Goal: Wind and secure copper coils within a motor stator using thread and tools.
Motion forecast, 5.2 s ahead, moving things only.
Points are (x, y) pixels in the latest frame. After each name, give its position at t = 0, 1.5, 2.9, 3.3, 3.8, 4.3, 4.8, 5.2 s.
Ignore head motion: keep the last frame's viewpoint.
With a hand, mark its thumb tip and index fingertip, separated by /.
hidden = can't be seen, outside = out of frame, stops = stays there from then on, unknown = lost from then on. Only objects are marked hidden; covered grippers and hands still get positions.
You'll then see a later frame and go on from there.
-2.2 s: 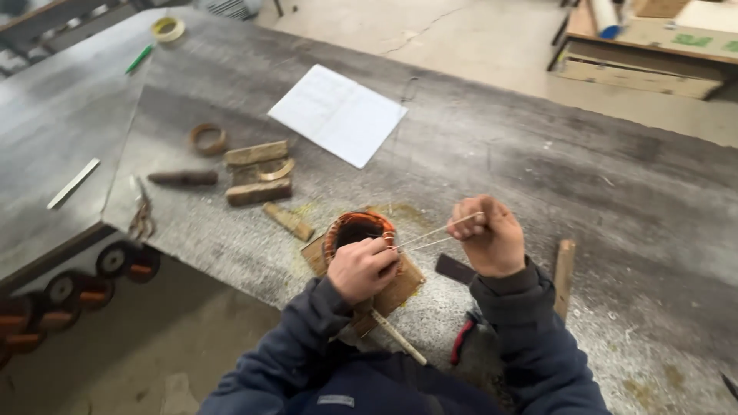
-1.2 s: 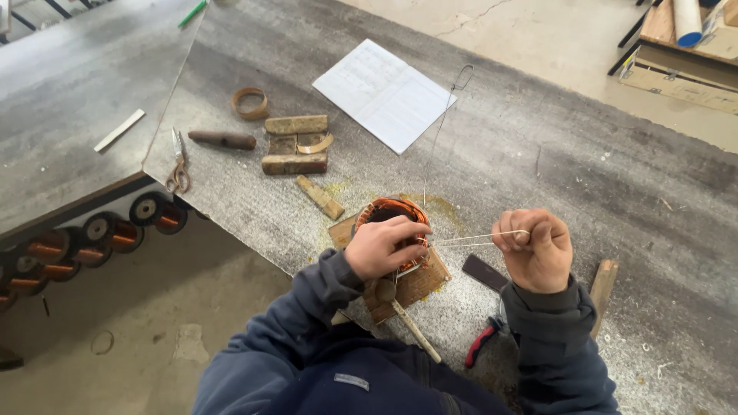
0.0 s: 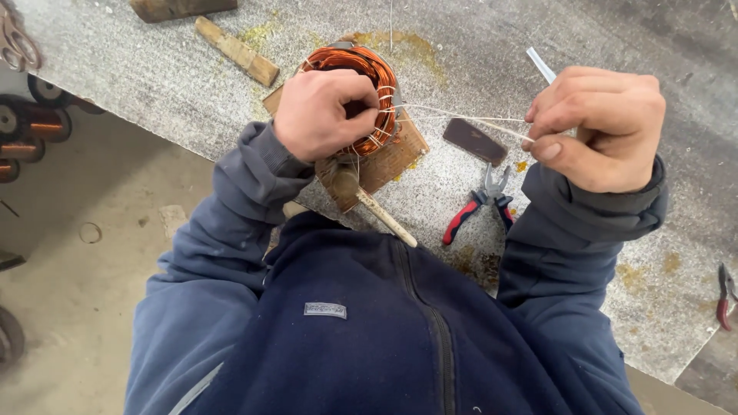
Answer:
white lacing thread: (461, 116) (443, 110) (413, 61) (449, 97) (408, 93) (414, 105) (420, 119) (445, 120)
left hand: (371, 111)/(368, 106) (364, 106)/(362, 100) (413, 85)/(430, 53) (407, 112)/(451, 79) (365, 143)/(360, 133) (377, 126)/(367, 118) (380, 121)/(372, 112) (369, 122)/(368, 114)
right hand: (538, 142)/(541, 132) (499, 125)/(518, 120) (416, 118)/(411, 81) (417, 110)/(417, 105) (407, 103)/(410, 90) (398, 116)/(405, 99) (438, 116)/(450, 101) (477, 112)/(483, 102)

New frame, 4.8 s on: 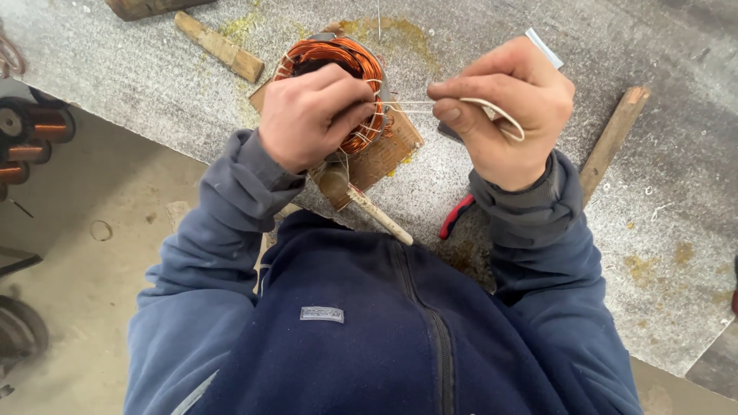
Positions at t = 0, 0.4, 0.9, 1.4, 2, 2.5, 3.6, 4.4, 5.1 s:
motor stator with copper coils: (332, 86) (333, 94) (333, 95) (340, 96) (334, 96) (334, 96) (338, 94) (342, 97) (337, 107)
white lacing thread: (415, 105) (442, 105) (433, 110) (437, 110) (437, 103) (437, 106) (410, 80) (467, 103) (471, 84)
left hand: (373, 108)/(364, 99) (361, 110)/(360, 101) (359, 108)/(357, 102) (360, 105)/(354, 85) (362, 90)/(358, 84) (358, 103)/(381, 64) (382, 113)/(375, 106) (386, 110)/(378, 104) (363, 99)/(360, 92)
right hand: (433, 102)/(445, 85) (476, 95)/(483, 84) (496, 139)/(496, 119) (497, 127)/(498, 111) (503, 110)/(506, 96) (494, 102)/(498, 92) (449, 94)/(436, 102) (638, 106)/(548, 130) (637, 34)/(575, 74)

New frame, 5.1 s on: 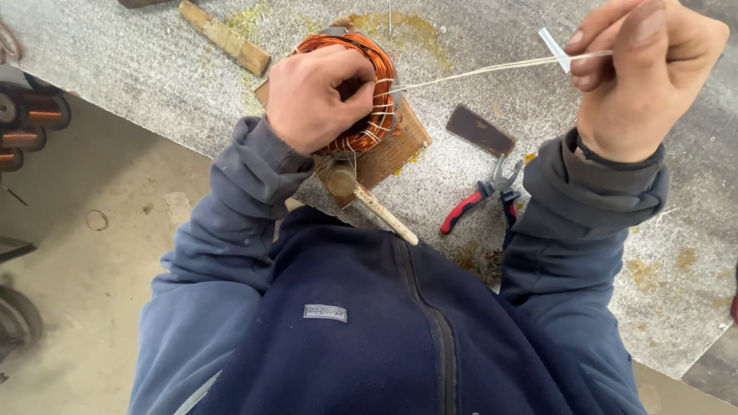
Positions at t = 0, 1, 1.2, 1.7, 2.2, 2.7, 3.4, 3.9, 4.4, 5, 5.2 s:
white lacing thread: (484, 70) (424, 57) (416, 45) (390, 80) (401, 51) (389, 38) (420, 54) (424, 80) (435, 18) (311, 59) (229, 57)
copper wire lacing needle: hidden hidden hidden hidden hidden hidden hidden hidden (351, 83) (145, 78) (137, 115)
left hand: (371, 83)/(368, 76) (362, 61)/(364, 50) (362, 75)/(359, 62) (363, 49)/(365, 34) (372, 88)/(385, 39) (360, 29)/(370, 15) (368, 56)/(381, 4) (356, 80)/(347, 74) (346, 90)/(331, 86) (66, 53)/(111, 55) outside/(62, 79)
right hand: (660, 22)/(590, 64) (556, 34)/(553, 38) (539, 35)/(534, 35) (458, 66)/(461, 60) (402, 59)/(410, 55) (411, 64)/(427, 33) (394, 67)/(390, 61) (418, 59)/(407, 52) (445, 40)/(435, 25) (430, 81)/(425, 40) (397, 113)/(391, 71)

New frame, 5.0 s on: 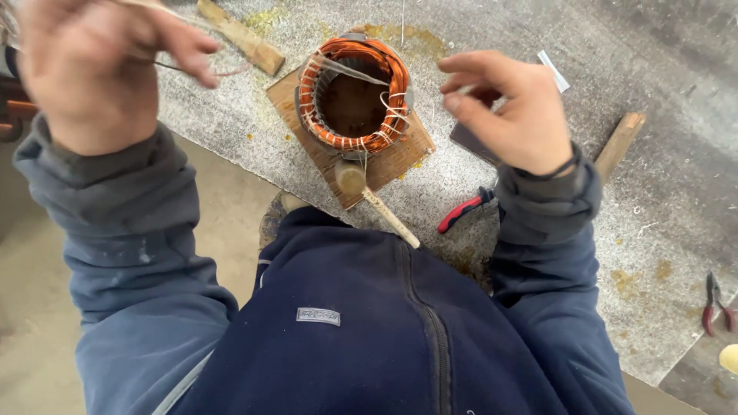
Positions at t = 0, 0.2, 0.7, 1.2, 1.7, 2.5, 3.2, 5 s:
motor stator with copper coils: (353, 95) (353, 95) (353, 95) (353, 95) (353, 95) (353, 95) (421, 98) (385, 105)
white lacing thread: (346, 70) (268, 61) (228, 143) (359, 159) (363, 152) (452, 201) (504, 159) (387, 72)
copper wire lacing needle: (190, 71) (170, 107) (130, 178) (98, 224) (155, 251) (373, 158) (510, 99) (349, 118)
square wooden board: (375, 150) (375, 150) (375, 150) (375, 150) (375, 150) (375, 150) (418, 164) (381, 139)
left hand: (123, 40)/(163, 46) (57, 37)/(108, 64) (91, 208)/(73, 211) (119, 312)/(91, 310) (148, 327)/(135, 353) (350, 111)/(364, 27) (390, 152)/(387, 55) (320, 126)/(322, 118)
right hand: (448, 101)/(445, 64) (412, 128)/(411, 90) (458, 83)/(462, 76) (277, 234)/(253, 183) (259, 267)/(216, 259) (545, 153)/(564, 139) (555, 93)/(549, 99) (449, 44)/(444, 40)

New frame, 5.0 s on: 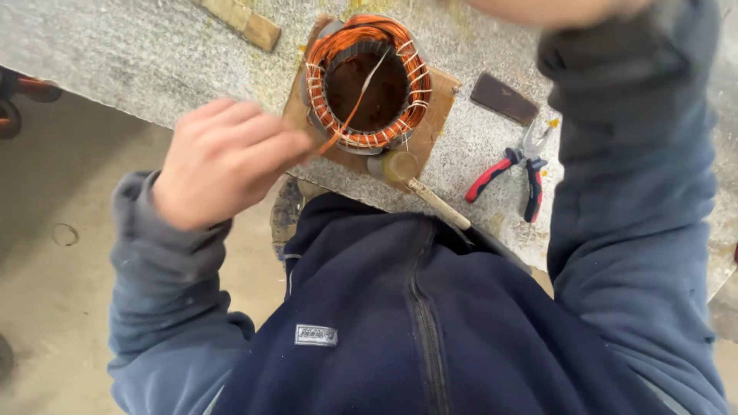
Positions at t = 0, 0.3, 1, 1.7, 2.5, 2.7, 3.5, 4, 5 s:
white lacing thread: (367, 84) (370, 204) (351, 136) (333, 150) (298, 114) (291, 142) (308, 182) (367, 213) (419, 201)
copper wire lacing needle: (329, 144) (290, 333) hidden hidden hidden hidden (413, 192) (478, 40) (465, 16)
left hand: (297, 158)/(299, 150) (202, 358)/(188, 358) (338, 205)/(319, 133) (292, 226)/(299, 212) (260, 259)/(265, 239) (227, 295)/(241, 278) (264, 279)/(299, 278) (285, 184)/(289, 157) (352, 173)/(358, 158)
right hand: (438, 48)/(430, 34) (413, 88)/(390, 66) (349, 208)/(334, 195) (380, 51)/(382, 42) (280, 211)/(257, 194) (274, 232)/(250, 221) (428, 146)/(422, 146) (451, 23)/(463, 11) (426, 6)/outside

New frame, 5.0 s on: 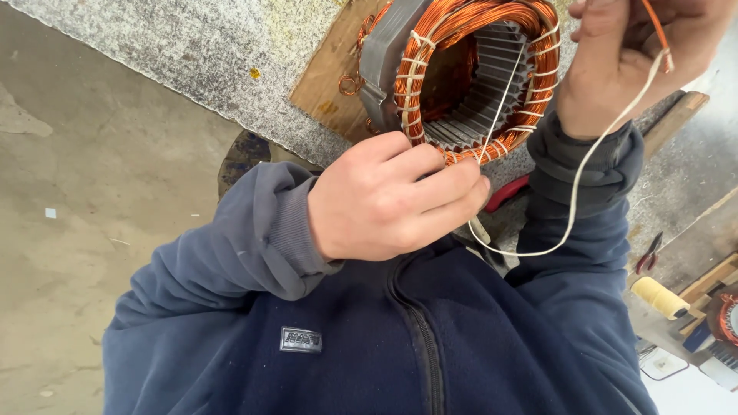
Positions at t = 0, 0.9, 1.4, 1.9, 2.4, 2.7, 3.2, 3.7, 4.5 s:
white lacing thread: (525, 254) (530, 182) (511, 155) (610, 48) outside outside outside (527, 101) (489, 167)
copper wire lacing needle: (657, 29) hidden hidden hidden hidden hidden hidden (457, 180) (407, 365)
left hand: (452, 197)/(473, 183) (445, 198)/(469, 182) (473, 205)/(501, 187) outside (515, 94)/(533, 57) (472, 40)/(471, 41) (466, 68)/(479, 49) (390, 218)/(403, 209) (360, 393)/(433, 380)
right hand: outside outside outside/(575, 5) outside outside outside outside outside (375, 322)/(394, 299)

